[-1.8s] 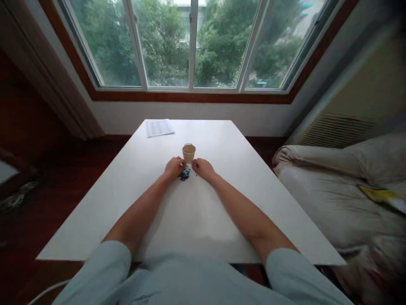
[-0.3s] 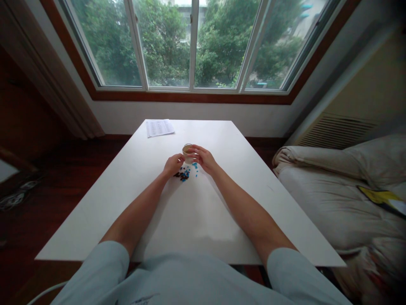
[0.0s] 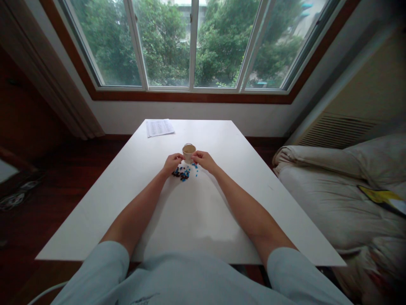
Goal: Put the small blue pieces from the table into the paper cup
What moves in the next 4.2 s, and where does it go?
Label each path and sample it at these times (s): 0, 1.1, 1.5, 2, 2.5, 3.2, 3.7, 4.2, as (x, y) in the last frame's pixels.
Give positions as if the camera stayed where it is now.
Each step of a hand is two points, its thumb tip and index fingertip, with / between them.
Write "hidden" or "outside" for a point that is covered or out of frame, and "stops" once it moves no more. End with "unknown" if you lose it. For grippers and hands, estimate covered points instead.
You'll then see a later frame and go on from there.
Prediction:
left hand: (181, 160)/(185, 160) (185, 152)/(190, 146) (184, 150)/(187, 145) (179, 154)/(181, 153) (181, 160)/(182, 161) (178, 165)/(178, 166) (178, 165)/(181, 166) (180, 167)/(184, 166)
right hand: (192, 158)/(192, 159) (191, 173)/(190, 172) (191, 171)/(190, 171) (192, 151)/(192, 151) (194, 153)/(193, 154) (202, 161)/(199, 161) (192, 168)/(187, 168) (196, 166)/(190, 166)

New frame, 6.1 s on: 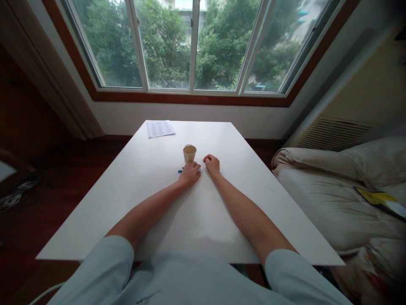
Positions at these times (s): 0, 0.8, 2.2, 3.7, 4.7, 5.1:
left hand: (200, 172)/(202, 168) (196, 170)/(196, 167) (184, 162)/(188, 150) (188, 176)/(187, 168) (191, 170)/(186, 164) (191, 170)/(186, 164)
right hand: (208, 161)/(204, 162) (201, 165)/(195, 163) (201, 162)/(201, 160) (190, 176)/(194, 167) (195, 173)/(196, 166) (195, 171)/(197, 165)

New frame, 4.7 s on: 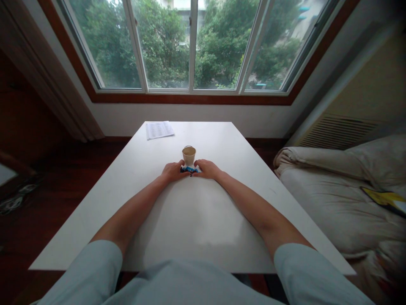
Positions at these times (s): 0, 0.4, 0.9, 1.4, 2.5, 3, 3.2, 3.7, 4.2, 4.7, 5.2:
left hand: (189, 173)/(184, 165) (189, 172)/(185, 166) (179, 166)/(179, 166) (179, 174)/(182, 165) (176, 165)/(181, 164) (177, 166)/(181, 164) (179, 168)/(183, 166) (182, 170)/(184, 168) (183, 170)/(185, 166) (185, 172)/(187, 167) (185, 173)/(188, 168)
right hand: (193, 175)/(195, 168) (193, 173)/(195, 166) (191, 171)/(195, 166) (199, 171)/(199, 165) (202, 167)/(200, 167) (197, 170)/(195, 168) (197, 170)/(195, 168) (197, 166)/(196, 167) (192, 150)/(192, 151) (202, 153)/(201, 156) (197, 168)/(196, 167)

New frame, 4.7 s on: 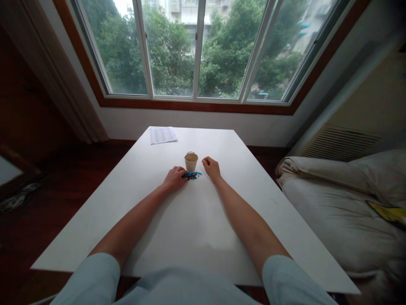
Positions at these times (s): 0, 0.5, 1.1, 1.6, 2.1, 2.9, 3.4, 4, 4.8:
left hand: (187, 179)/(189, 174) (187, 180)/(190, 175) (184, 175)/(184, 174) (183, 181)/(185, 179) (182, 180)/(186, 179) (182, 179)/(184, 180) (181, 178)/(184, 179) (178, 177)/(183, 177) (183, 172)/(184, 173)
right hand: (204, 161)/(203, 163) (199, 175)/(198, 174) (199, 176)/(197, 175) (199, 176)/(196, 175) (199, 173)/(198, 173) (199, 157)/(200, 157) (200, 158)/(198, 155) (203, 174)/(200, 175) (199, 179)/(196, 178)

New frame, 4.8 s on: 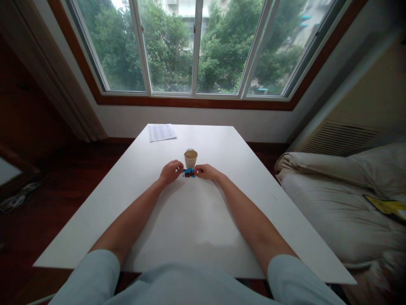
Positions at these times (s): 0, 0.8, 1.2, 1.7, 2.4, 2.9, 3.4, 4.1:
left hand: (182, 168)/(183, 169) (187, 160)/(186, 160) (185, 162)/(186, 161) (187, 159)/(190, 154) (180, 161)/(182, 157) (175, 167)/(178, 167) (179, 171)/(182, 171) (181, 173)/(183, 173)
right hand: (198, 175)/(195, 175) (201, 168)/(199, 167) (200, 168)/(198, 167) (200, 168)/(198, 167) (201, 162)/(201, 160) (200, 155)/(197, 152) stops

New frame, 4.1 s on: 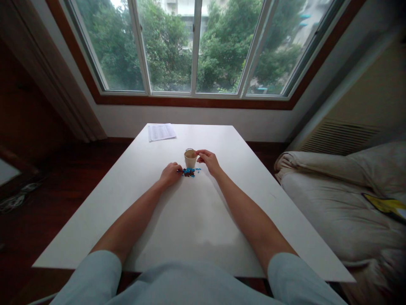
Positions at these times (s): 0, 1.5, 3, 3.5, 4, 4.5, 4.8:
left hand: (181, 172)/(183, 172) (185, 163)/(188, 160) (175, 167)/(178, 167) (176, 170)/(178, 170) (177, 171)/(178, 171) (178, 170)/(179, 171) (178, 167)/(178, 167)
right hand: (199, 154)/(197, 153) (196, 176)/(195, 176) (197, 176)/(194, 175) (197, 176)/(194, 175) (193, 161)/(193, 161) (197, 154)/(197, 155) (200, 155)/(200, 156)

